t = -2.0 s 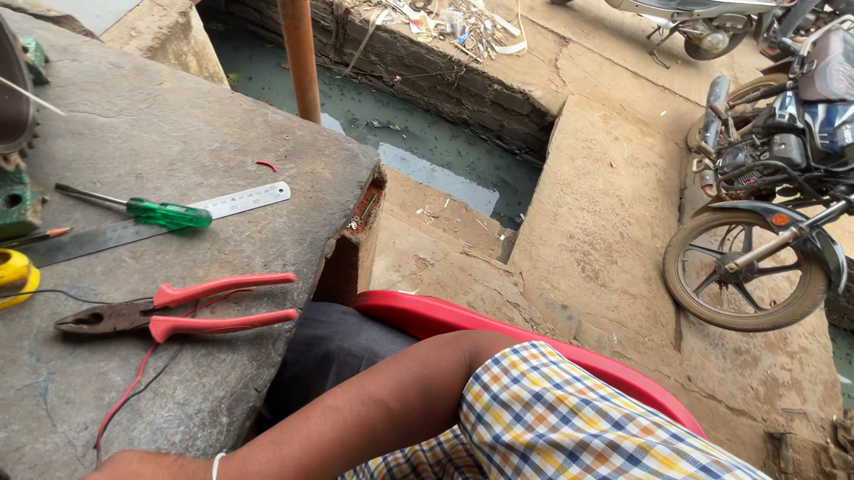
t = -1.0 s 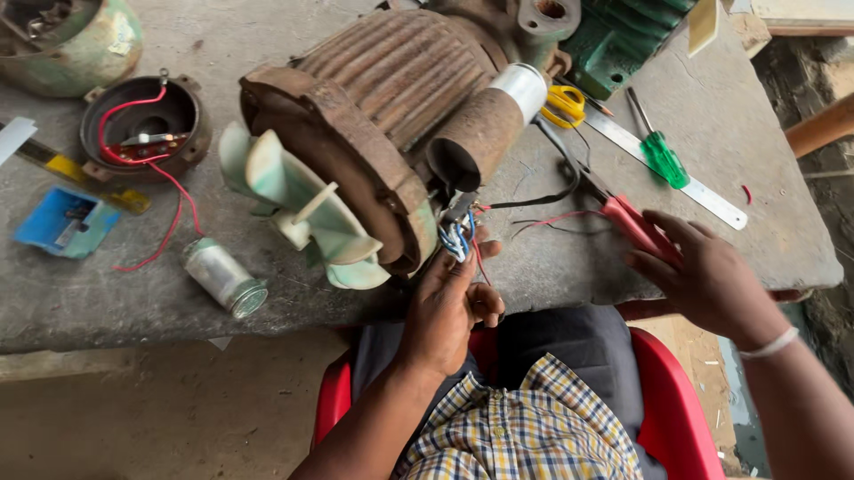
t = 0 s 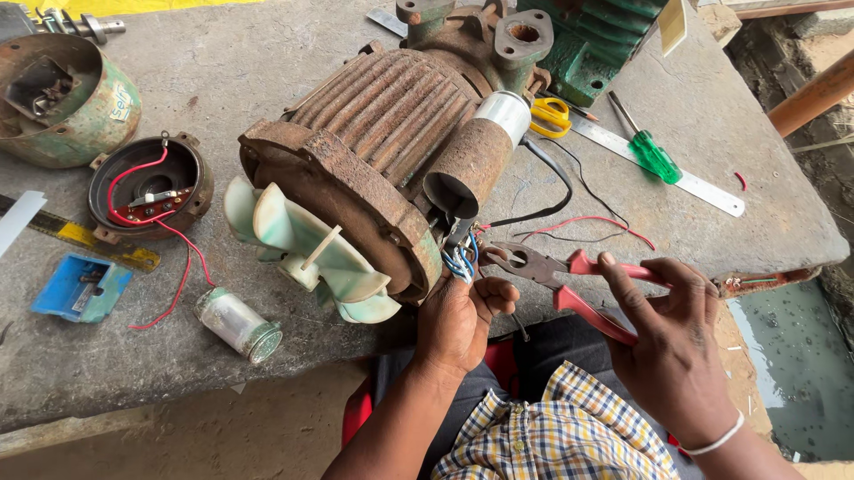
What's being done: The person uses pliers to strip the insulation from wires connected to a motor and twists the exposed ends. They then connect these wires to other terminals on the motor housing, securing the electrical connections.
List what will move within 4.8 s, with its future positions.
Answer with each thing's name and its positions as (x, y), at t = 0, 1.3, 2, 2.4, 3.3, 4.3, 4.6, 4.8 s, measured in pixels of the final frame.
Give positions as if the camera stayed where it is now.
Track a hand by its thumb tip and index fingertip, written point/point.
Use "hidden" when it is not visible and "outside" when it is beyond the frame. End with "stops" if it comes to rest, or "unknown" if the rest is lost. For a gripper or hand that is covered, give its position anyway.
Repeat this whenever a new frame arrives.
red-handled pliers: (566, 277) (574, 270) (559, 272) (564, 299) (559, 271) (559, 270) (557, 271) (552, 294)
right hand: (611, 325)/(602, 261) (605, 331)/(611, 259) (607, 324)/(595, 258) (600, 351)/(577, 303) (615, 324)/(589, 257) (611, 322)/(596, 258) (609, 319)/(590, 259) (605, 365)/(573, 304)

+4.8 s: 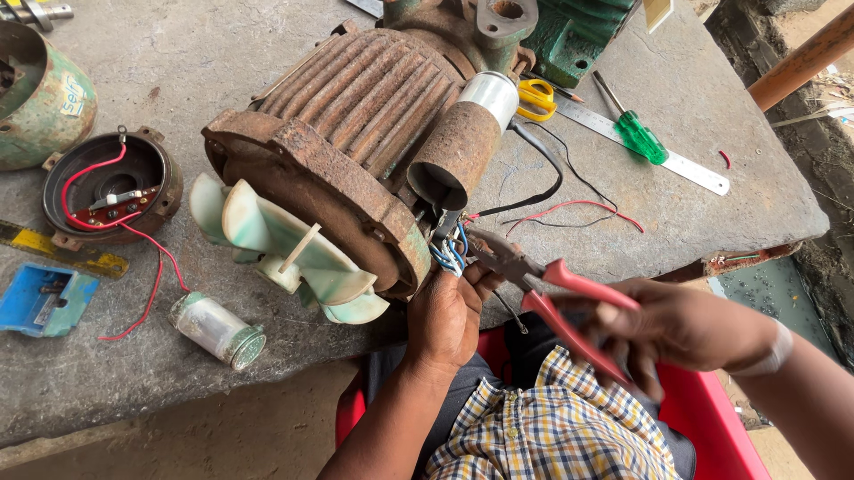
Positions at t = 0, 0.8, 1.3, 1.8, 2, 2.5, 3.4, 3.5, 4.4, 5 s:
red-handled pliers: (544, 287) (549, 264) (547, 293) (555, 261) (554, 263) (552, 261) (558, 264) (555, 264) (560, 281) (553, 261)
right hand: (600, 354)/(564, 294) (600, 309)/(582, 250) (591, 335)/(556, 302) (610, 309)/(591, 251) (612, 312)/(588, 255) (603, 308)/(579, 247) (597, 310)/(587, 252) (596, 309)/(586, 255) (586, 347)/(585, 265) (604, 310)/(580, 250)

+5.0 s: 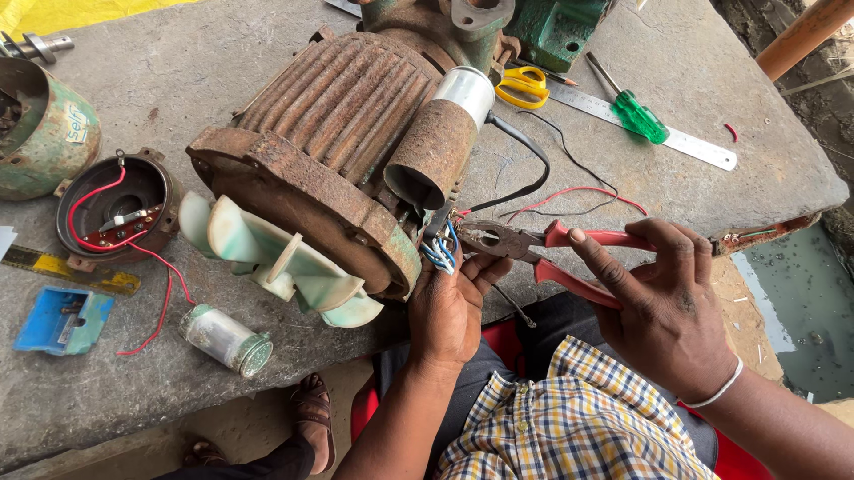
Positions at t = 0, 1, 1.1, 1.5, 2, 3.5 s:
red-handled pliers: (547, 252) (549, 254) (546, 253) (539, 281) (561, 253) hidden
left hand: (450, 244)/(470, 227) (451, 242)/(468, 225) (452, 243)/(468, 224) (449, 241)/(465, 227) (454, 241)/(470, 224) (536, 204)/(548, 207)
right hand: (605, 299)/(572, 239) (596, 306)/(576, 238) (597, 304)/(570, 238) (581, 325)/(552, 282) (609, 295)/(586, 235) (464, 311)/(418, 268)

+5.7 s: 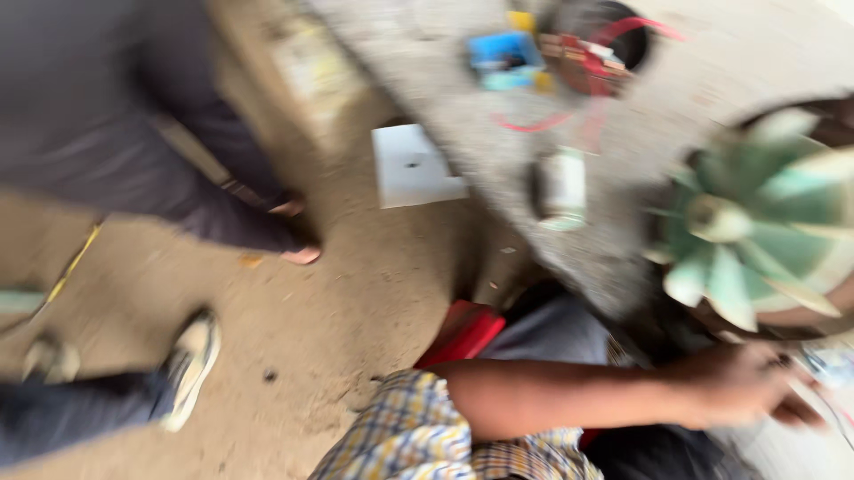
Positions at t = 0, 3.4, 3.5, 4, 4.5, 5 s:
red-handled pliers: hidden hidden hidden outside (813, 477) (810, 474)
bunch of blue, white and red motor wires: (827, 365) (782, 409) (793, 427) (717, 347) (722, 357) (719, 355)
left hand: (800, 367)/(822, 382) (774, 424)/(790, 425) (787, 432)/(795, 434) (724, 350)/(749, 352) (732, 364)/(754, 364) (732, 366)/(751, 372)

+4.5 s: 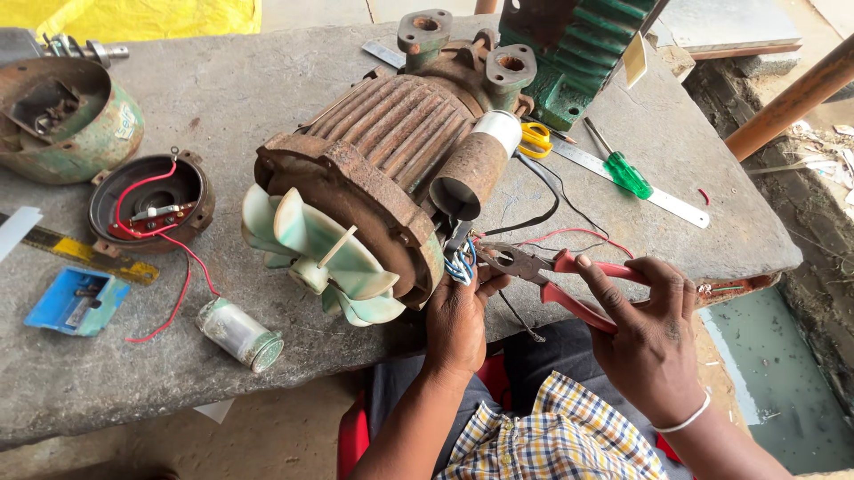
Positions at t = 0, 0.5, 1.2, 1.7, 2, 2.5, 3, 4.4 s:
red-handled pliers: (555, 276) (553, 276) (552, 276) (549, 277) (547, 301) (560, 278) (549, 280) (544, 302)
right hand: (597, 316)/(580, 263) (601, 318)/(577, 263) (602, 319)/(575, 264) (595, 319)/(573, 256) (585, 329)/(564, 297) (579, 328)/(584, 255) (579, 325)/(575, 256) (583, 331)/(557, 295)

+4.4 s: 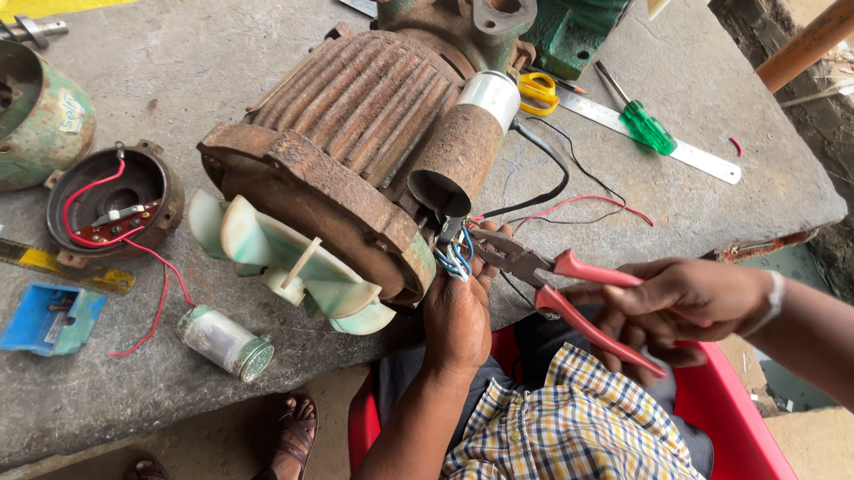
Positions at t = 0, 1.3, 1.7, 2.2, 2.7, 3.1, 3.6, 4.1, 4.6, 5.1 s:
red-handled pliers: (556, 281) (556, 259) (562, 274) (554, 274) (562, 265) (557, 267) (557, 261) (551, 280) (561, 281) (560, 287)
right hand: (600, 314)/(570, 272) (599, 302)/(575, 231) (595, 323)/(558, 265) (581, 336)/(569, 253) (588, 311)/(595, 244) (579, 329)/(589, 241) (600, 305)/(573, 227) (581, 323)/(547, 265) (601, 340)/(571, 261) (595, 344)/(572, 252)

